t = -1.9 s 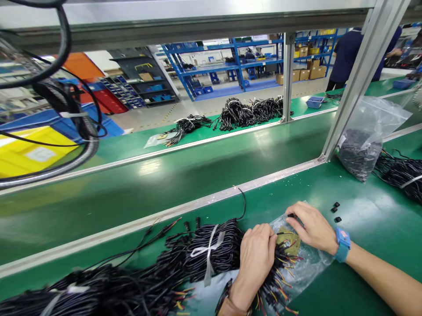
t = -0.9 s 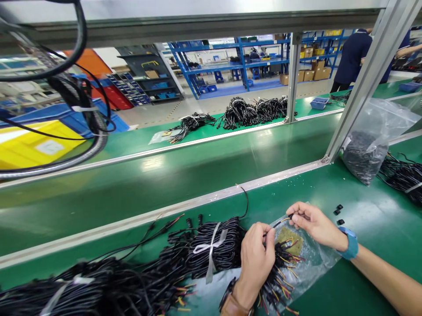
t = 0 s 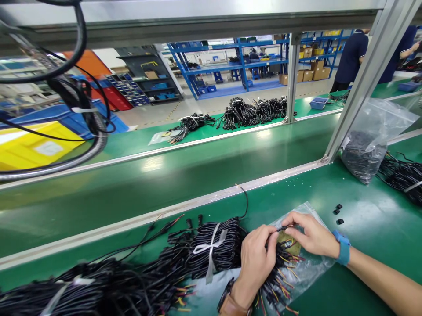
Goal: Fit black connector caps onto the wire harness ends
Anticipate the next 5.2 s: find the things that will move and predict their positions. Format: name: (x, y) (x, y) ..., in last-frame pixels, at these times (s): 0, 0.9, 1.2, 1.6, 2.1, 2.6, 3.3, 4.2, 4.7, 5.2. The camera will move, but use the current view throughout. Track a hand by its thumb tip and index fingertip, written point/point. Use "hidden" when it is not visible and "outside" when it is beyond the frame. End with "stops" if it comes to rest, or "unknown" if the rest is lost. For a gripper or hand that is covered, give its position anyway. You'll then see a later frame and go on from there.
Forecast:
small black connector cap: (286, 227) (279, 233) (279, 229) (278, 233) (277, 236) (277, 232) (278, 231) hidden hidden hidden
left hand: (275, 234)/(277, 238) (274, 236)/(276, 244) (274, 235)/(277, 239) (271, 236)/(273, 244) (271, 236)/(273, 245) (272, 233)/(273, 241) (271, 233)/(273, 240) (275, 238)/(274, 248) (269, 226)/(258, 230) (262, 225)/(258, 218)
right hand: (287, 230)/(284, 229) (282, 238)/(278, 239) (285, 234)/(280, 233) (283, 237)/(281, 237) (280, 240)/(277, 241) (282, 236)/(279, 236) (287, 230)/(278, 218) (292, 214)/(286, 210) (332, 192)/(335, 194) (333, 204)/(332, 205)

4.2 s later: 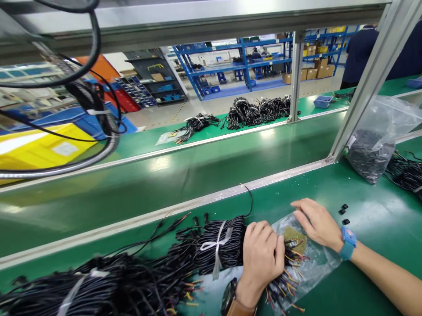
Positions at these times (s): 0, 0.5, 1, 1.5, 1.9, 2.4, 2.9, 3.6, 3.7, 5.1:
small black connector cap: (342, 212) hidden hidden hidden (298, 215) hidden hidden hidden hidden hidden
left hand: (279, 237)/(279, 246) (274, 224)/(262, 228) (267, 223)/(262, 217) (281, 233)/(283, 237) (276, 232)/(279, 240) (277, 231)/(281, 236) (278, 234)/(279, 244) (275, 233)/(278, 242) (275, 233)/(277, 243) unknown
right hand: (296, 213)/(291, 209) (337, 191)/(341, 194) (339, 203)/(337, 204) (311, 205)/(313, 206) (296, 219)/(295, 220) (291, 242)/(290, 250) (291, 239)/(292, 244) (292, 237)/(291, 242) (293, 231)/(293, 235) (291, 237)/(293, 240)

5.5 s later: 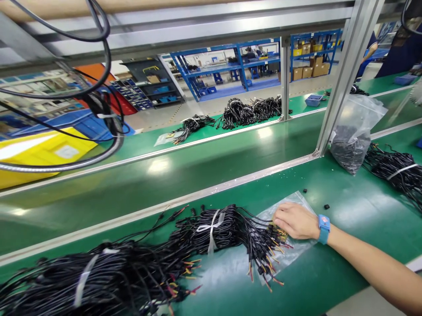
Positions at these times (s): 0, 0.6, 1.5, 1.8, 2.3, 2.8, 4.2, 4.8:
small black connector cap: hidden hidden hidden hidden (282, 198) (279, 204) (278, 203) (276, 210)
right hand: (275, 223)/(277, 226) (275, 221)/(277, 225) (278, 219)/(281, 225) (277, 219)/(281, 224) (281, 201)/(281, 199) (278, 206)/(276, 203) (280, 206)/(275, 204) (279, 212)/(273, 211)

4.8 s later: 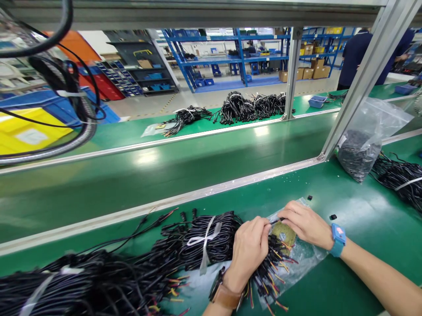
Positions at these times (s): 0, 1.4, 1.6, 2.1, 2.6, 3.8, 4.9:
small black connector cap: (281, 219) (275, 228) (277, 226) (276, 226) (274, 229) (274, 224) (273, 225)
right hand: (285, 221)/(278, 219) (276, 230)/(274, 234) (276, 231)/(275, 230) (279, 230)/(277, 230) (275, 232)/(276, 237) (274, 229)/(271, 226) (274, 229)/(272, 229)

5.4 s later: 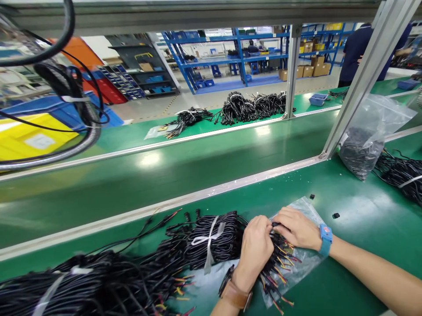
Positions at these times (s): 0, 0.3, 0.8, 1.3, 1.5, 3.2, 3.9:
black cable bundle with white bow tie: (220, 239) (220, 239) (220, 239) (221, 235) (220, 235) (93, 236) (93, 236)
small black connector cap: (276, 224) (276, 223) (270, 215) hidden hidden hidden hidden
left hand: (265, 227)/(271, 234) (268, 226)/(273, 233) (265, 221)/(269, 220) (245, 261)/(262, 230) (249, 253)/(257, 237) (228, 222)/(235, 203) (248, 203)/(244, 216)
right hand: (276, 228)/(273, 229) (276, 227)/(274, 227) (289, 203)/(283, 203) (286, 205)/(282, 209) (286, 208)/(283, 212) (286, 199)/(279, 198) (316, 176)/(312, 173)

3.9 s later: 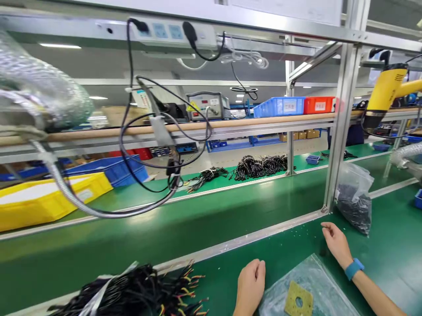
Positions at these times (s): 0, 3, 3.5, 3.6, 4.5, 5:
black cable bundle with white strap: hidden (255, 210) (264, 220) (260, 218) (327, 234) (340, 227)
left hand: (261, 261)/(257, 278) (265, 257)/(265, 271) (256, 254)/(251, 275) (256, 254)/(251, 274) (260, 251)/(252, 269) (262, 251)/(256, 270)
right hand: (325, 229)/(321, 226) (266, 193)/(271, 198) (253, 201)/(257, 199) (250, 205)/(255, 202) (351, 236)/(318, 219) (360, 232)/(339, 207)

